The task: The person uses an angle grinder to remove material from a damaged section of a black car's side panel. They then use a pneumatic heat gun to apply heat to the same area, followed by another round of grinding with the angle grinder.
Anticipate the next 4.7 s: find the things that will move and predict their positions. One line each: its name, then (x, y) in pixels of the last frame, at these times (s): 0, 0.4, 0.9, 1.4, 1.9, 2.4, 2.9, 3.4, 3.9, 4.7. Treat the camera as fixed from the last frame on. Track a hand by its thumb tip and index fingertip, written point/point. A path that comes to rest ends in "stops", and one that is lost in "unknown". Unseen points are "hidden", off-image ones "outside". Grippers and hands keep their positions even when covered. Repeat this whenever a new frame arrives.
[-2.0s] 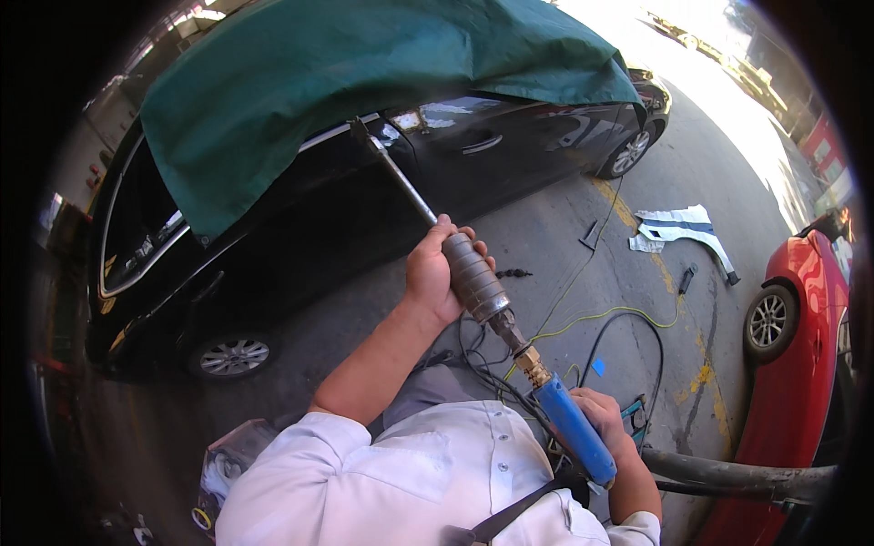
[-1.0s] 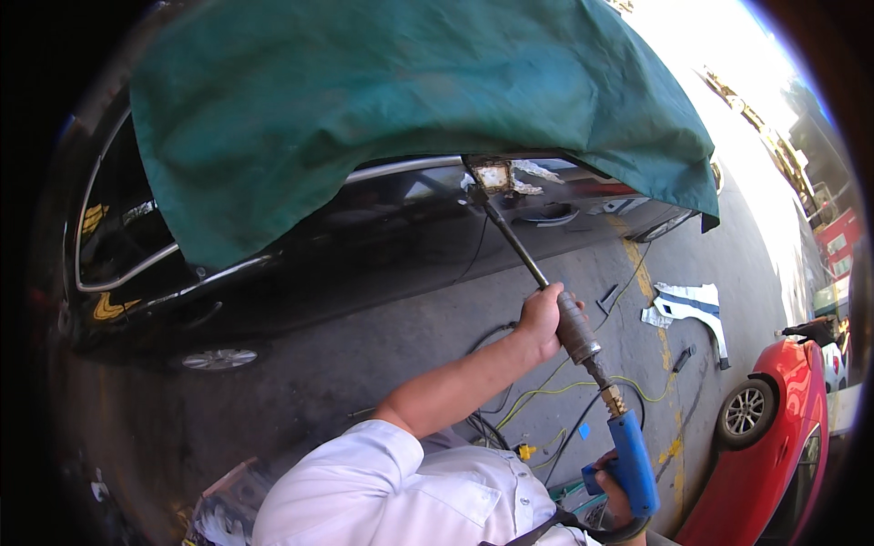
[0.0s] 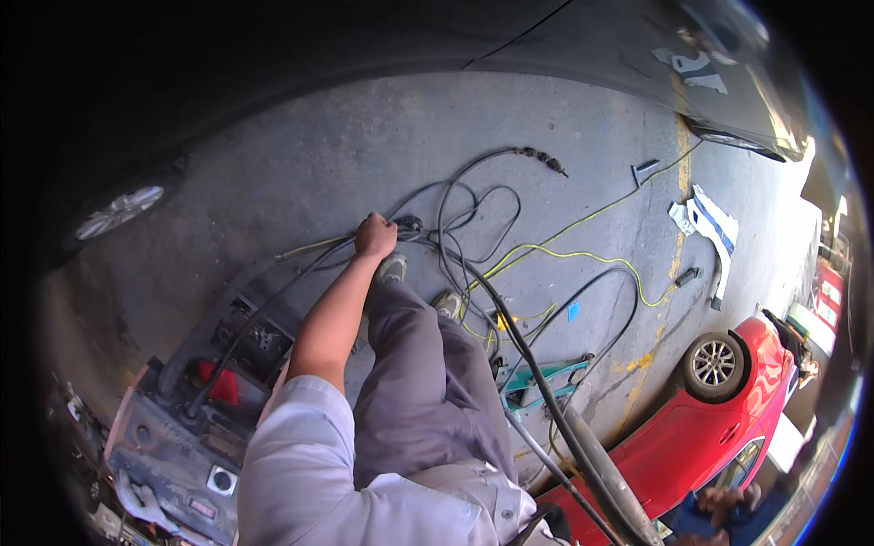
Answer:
slide hammer dent puller with blue grip: hidden hidden hidden (781, 254) (831, 304) hidden hidden hidden (800, 275) (807, 276)
black cable with knobbly metal end: (508, 150) (509, 151) (522, 201) (384, 321) (517, 210) (565, 167) stops
metal ground clamp on a cable: hidden hidden hidden hidden (347, 361) (332, 357) (320, 354) hidden hidden hidden
left hand: (392, 223)/(384, 223) (458, 194)/(455, 187) (511, 237)/(511, 234) (371, 327)/(382, 349) (538, 287)/(522, 300) (333, 297)/(332, 300) (325, 324)/(327, 328) (335, 269)/(334, 270) (323, 299)/(330, 301) unknown
right hand: (710, 517)/(740, 466) (676, 438)/(697, 403) (670, 437)/(689, 394) (721, 471)/(742, 407) (733, 477)/(754, 415) (635, 363)/(644, 321) (591, 357)/(600, 310) (623, 347)/(641, 311) (730, 494)/(749, 434) (726, 482)/(748, 440)

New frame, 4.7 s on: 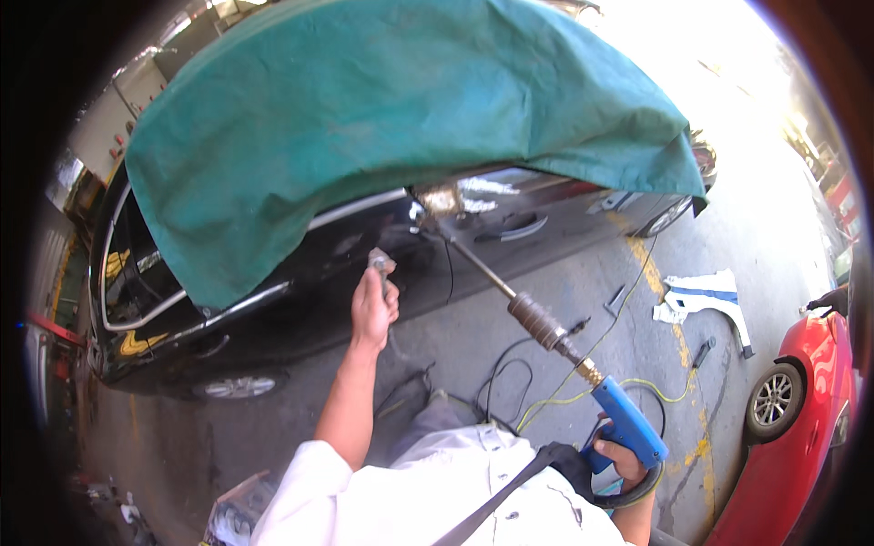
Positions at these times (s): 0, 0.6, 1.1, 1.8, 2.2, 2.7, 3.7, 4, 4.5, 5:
slide hammer dent puller with blue grip: (538, 322) (549, 341) (557, 341) (562, 343) (561, 344) (556, 343) (530, 329) (542, 369) (525, 357) (542, 358)
metal ground clamp on a cable: (381, 262) (419, 241) stops
left hand: (371, 272)/(396, 274) (424, 246)/(438, 255) (427, 244)/(438, 249) (424, 244)/(439, 247) (427, 247)/(439, 249) (487, 249)/(511, 267) (490, 258)/(508, 274) (525, 304)/(536, 323) (498, 285)/(511, 302) unknown
right hand: (597, 445)/(605, 415) (600, 473)/(611, 440) (598, 479)/(611, 442) (606, 482)/(616, 449) (608, 486)/(618, 453) (597, 481)/(611, 442) (581, 494)/(604, 456) (585, 528)/(607, 495) (557, 532)/(582, 504) (561, 515)/(573, 493)

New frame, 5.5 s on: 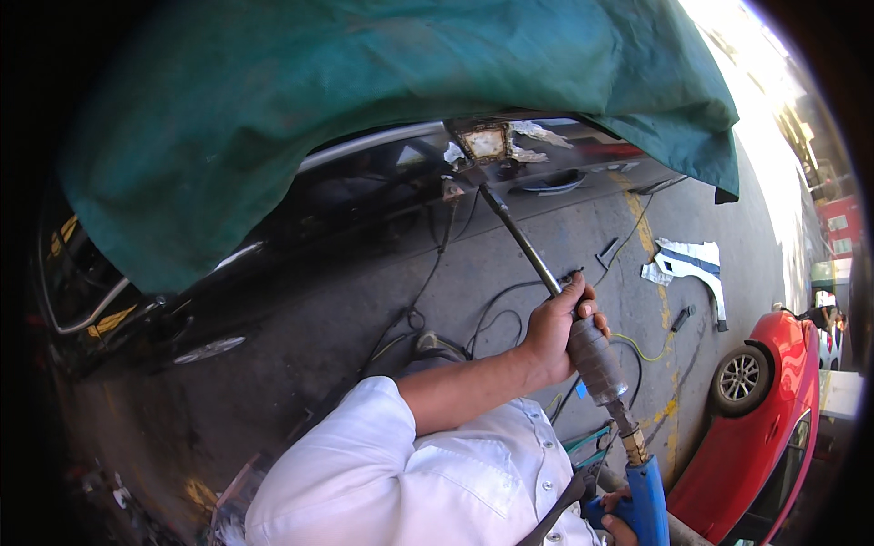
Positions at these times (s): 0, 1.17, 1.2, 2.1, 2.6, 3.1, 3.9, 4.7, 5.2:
left hand: (578, 273)/(586, 294) (583, 272)/(592, 288) (579, 276)/(590, 290) (589, 284)/(596, 311) (578, 283)/(583, 309) (573, 281)/(577, 307) (577, 263)/(582, 288) stops
right hand: (610, 507)/(616, 488) (604, 521)/(619, 496) (605, 521)/(620, 496) (609, 519)/(625, 493) (594, 521)/(607, 495) (594, 523)/(608, 493) (601, 521)/(620, 499) (603, 510)/(614, 498) (606, 510)/(615, 498)

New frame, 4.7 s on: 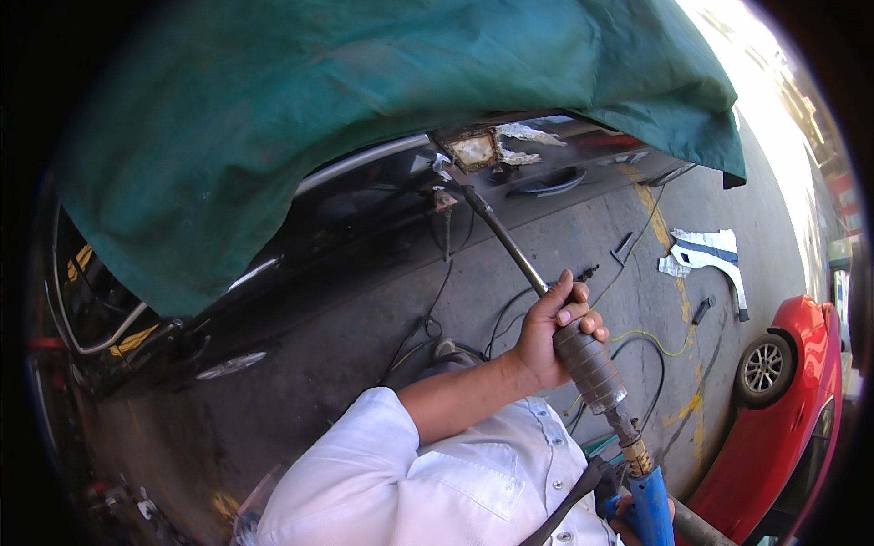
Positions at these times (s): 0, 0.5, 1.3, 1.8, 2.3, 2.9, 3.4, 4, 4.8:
slide hammer dent puller with blue grip: (583, 358) (582, 354) (594, 343) (588, 362) (580, 357) (597, 355) (591, 358) (579, 345) (596, 352)
left hand: (561, 270)/(575, 297) (557, 268)/(577, 293) (560, 264)/(575, 297) (565, 282)/(573, 314) (556, 267)/(567, 296) (568, 278)/(580, 306) (571, 280)/(578, 309) (542, 241)/(556, 267) (577, 280)/(586, 308)

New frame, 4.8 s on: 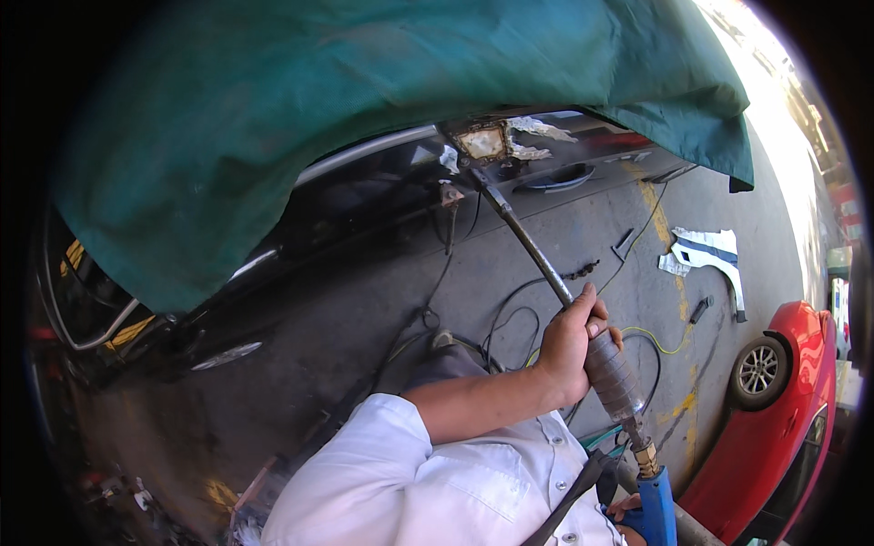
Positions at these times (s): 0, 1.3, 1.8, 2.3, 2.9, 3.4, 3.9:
slide hammer dent puller with blue grip: (602, 358) (590, 360) (565, 376) (594, 366) (589, 366) (570, 377) (599, 362)
left hand: (587, 285)/(595, 314) (568, 279)/(578, 309) (542, 286)/(546, 328) (578, 289)/(585, 322) (570, 279)/(578, 312) (544, 282)/(555, 323) (583, 286)/(589, 316)
right hand: (613, 522)/(617, 516) (610, 518)/(614, 507) (636, 520)/(639, 511) (610, 527)/(619, 514) (607, 532)/(619, 513) (620, 528)/(627, 511) (604, 529)/(623, 494)

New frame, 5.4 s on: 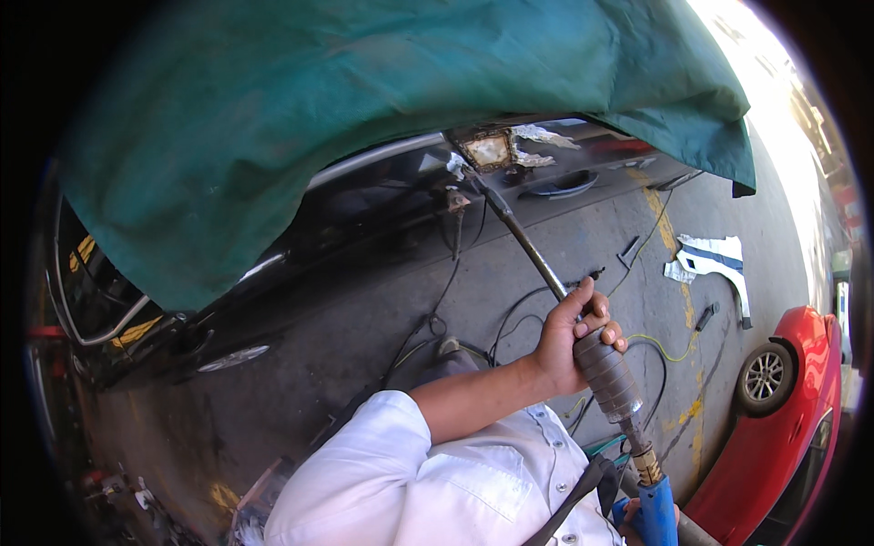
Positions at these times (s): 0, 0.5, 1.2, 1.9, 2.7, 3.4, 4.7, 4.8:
slide hammer dent puller with blue grip: (599, 364) (594, 359) (594, 386) (594, 361) (588, 386) (586, 372) (579, 381) (588, 379)
left hand: (584, 275)/(593, 313) (577, 272)/(586, 308) (579, 303)/(586, 342) (575, 269)/(585, 307) (576, 306)/(577, 342) (570, 286)/(576, 321) (561, 288)/(566, 333) (574, 295)/(581, 332)
right hand: (615, 526)/(637, 493) (618, 519)/(635, 491) (628, 524)/(643, 504) (626, 516)/(634, 503) (624, 528)/(634, 520) (615, 532)/(625, 524) (602, 532)/(618, 510) (605, 533)/(620, 512)

